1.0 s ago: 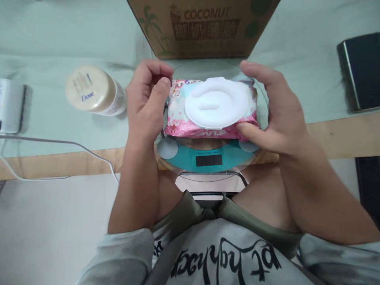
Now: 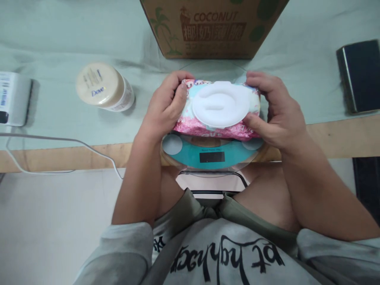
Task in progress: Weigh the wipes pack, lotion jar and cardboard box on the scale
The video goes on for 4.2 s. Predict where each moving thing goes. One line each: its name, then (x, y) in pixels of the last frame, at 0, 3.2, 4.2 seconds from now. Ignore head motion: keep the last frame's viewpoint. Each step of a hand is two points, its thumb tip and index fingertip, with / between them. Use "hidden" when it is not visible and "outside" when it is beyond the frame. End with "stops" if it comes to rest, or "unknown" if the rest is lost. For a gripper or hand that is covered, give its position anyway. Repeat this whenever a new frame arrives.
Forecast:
pink wipes pack with white lid: (218, 108) (328, 81) (328, 81)
cream Dove lotion jar: (104, 88) (129, 61) (211, 106)
left hand: (185, 85)/(186, 83) (168, 136)/(103, 55) (172, 82)/(154, 104)
right hand: (240, 123)/(239, 84) (247, 116)/(247, 103) (239, 119)/(237, 108)

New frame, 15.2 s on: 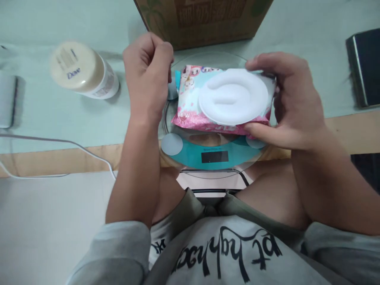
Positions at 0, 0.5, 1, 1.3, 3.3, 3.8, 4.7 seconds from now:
pink wipes pack with white lid: (224, 100) (221, 101) (220, 102) (353, 65) stops
cream Dove lotion jar: (84, 71) (84, 71) (84, 71) (84, 71) hidden (83, 67) (220, 100)
left hand: (161, 51)/(164, 63) (179, 69)/(189, 67) (175, 69)/(183, 76) (149, 62)/(145, 81) (97, 59)/(93, 67) (110, 80)/(53, 65) (191, 130)/(176, 55)
right hand: (239, 140)/(243, 72) (259, 100)/(238, 67) (273, 95)/(250, 64) (302, 79)/(273, 89) (234, 135)/(226, 117) (235, 132)/(227, 115) (245, 119)/(237, 93)

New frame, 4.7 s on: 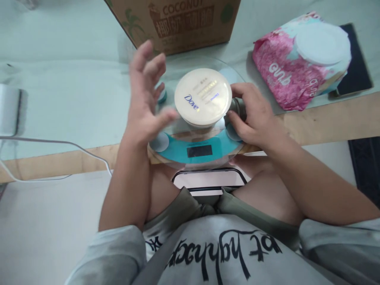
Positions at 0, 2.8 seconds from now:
left hand: (172, 127)/(157, 61) (114, 3)/outside
right hand: (228, 116)/(219, 92) (233, 31)/outside

